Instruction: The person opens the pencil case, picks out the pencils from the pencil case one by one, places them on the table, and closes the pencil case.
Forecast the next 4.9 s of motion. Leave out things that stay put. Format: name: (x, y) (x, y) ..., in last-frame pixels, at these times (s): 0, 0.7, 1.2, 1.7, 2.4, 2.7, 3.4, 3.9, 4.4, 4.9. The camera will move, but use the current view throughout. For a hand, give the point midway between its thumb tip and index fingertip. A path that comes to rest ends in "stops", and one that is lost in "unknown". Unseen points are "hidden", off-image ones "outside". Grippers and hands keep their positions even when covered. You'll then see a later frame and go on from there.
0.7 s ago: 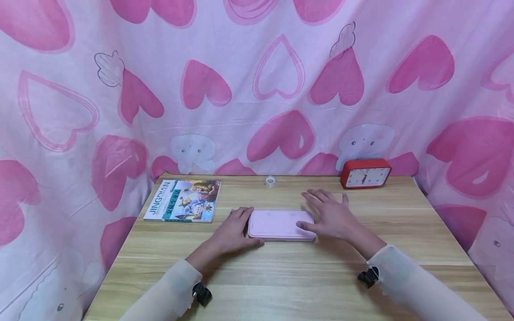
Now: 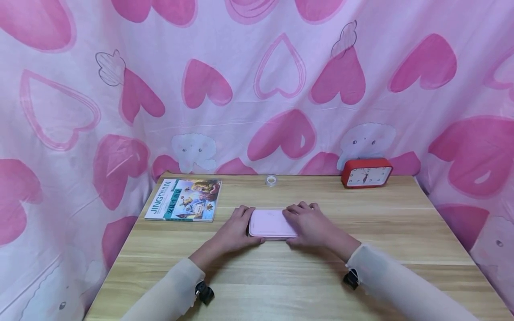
right hand: (285, 229) (283, 230) (284, 231) (280, 227) (278, 226) (279, 222) (280, 215) (285, 202) (292, 199) (301, 214)

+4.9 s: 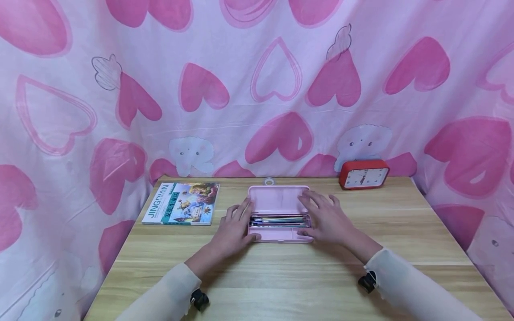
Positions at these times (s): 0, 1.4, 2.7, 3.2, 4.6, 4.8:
teal pencil: hidden hidden hidden hidden (277, 215) (293, 212)
right hand: (299, 216) (299, 224) (285, 224) (286, 225) (288, 220) (295, 216)

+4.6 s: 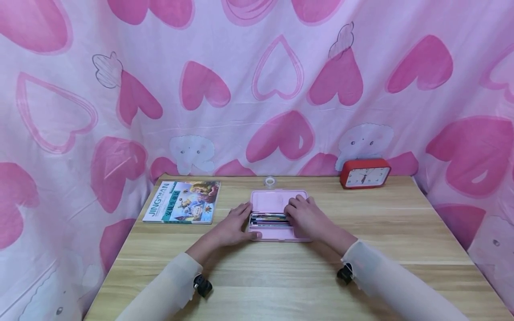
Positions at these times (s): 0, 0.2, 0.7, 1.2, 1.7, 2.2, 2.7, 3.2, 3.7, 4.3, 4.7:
teal pencil: (278, 214) (294, 211) (326, 204) (346, 206) stops
right hand: (289, 219) (296, 216) (326, 209) (345, 208) (347, 211) (347, 210) (330, 209) (304, 214) (294, 218) stops

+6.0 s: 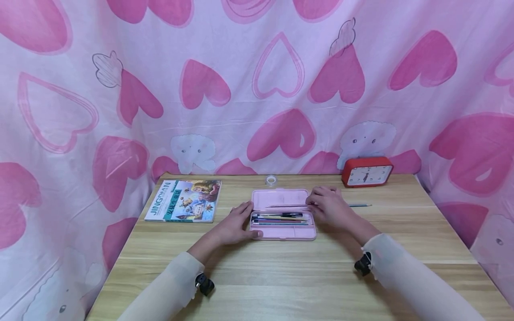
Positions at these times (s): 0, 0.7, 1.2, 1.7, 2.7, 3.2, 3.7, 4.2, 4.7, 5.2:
red striped pencil: (293, 206) (331, 207) (349, 208) stops
right hand: (309, 209) (348, 209) (365, 211) (368, 210) (366, 208) (350, 202) (324, 202) (298, 217) (295, 223) (295, 223)

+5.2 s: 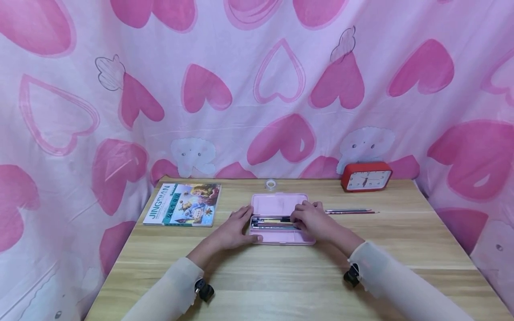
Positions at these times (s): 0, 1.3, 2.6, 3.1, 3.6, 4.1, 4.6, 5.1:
yellow wooden pencil: (279, 221) (321, 208) (351, 216) stops
right hand: (295, 227) (334, 212) (362, 218) (362, 218) (363, 218) (362, 218) (346, 215) (318, 217)

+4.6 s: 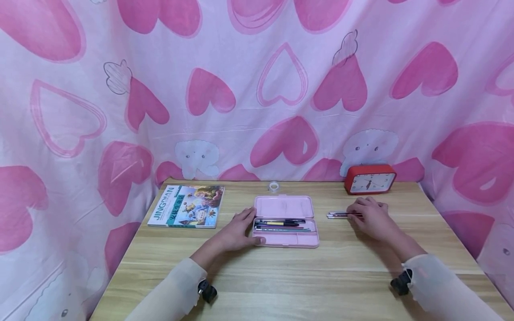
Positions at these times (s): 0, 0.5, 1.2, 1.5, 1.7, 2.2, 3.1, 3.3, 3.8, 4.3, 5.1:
dark red striped pencil: (284, 226) (284, 226) (284, 226) (284, 226) (284, 226) (284, 226) (284, 226) (283, 226) (285, 223) (298, 218) (331, 217)
right hand: (350, 217) (321, 219) (304, 232) (304, 232) (303, 232) (301, 231) (298, 231) (296, 230) (301, 226) (315, 219) (352, 219)

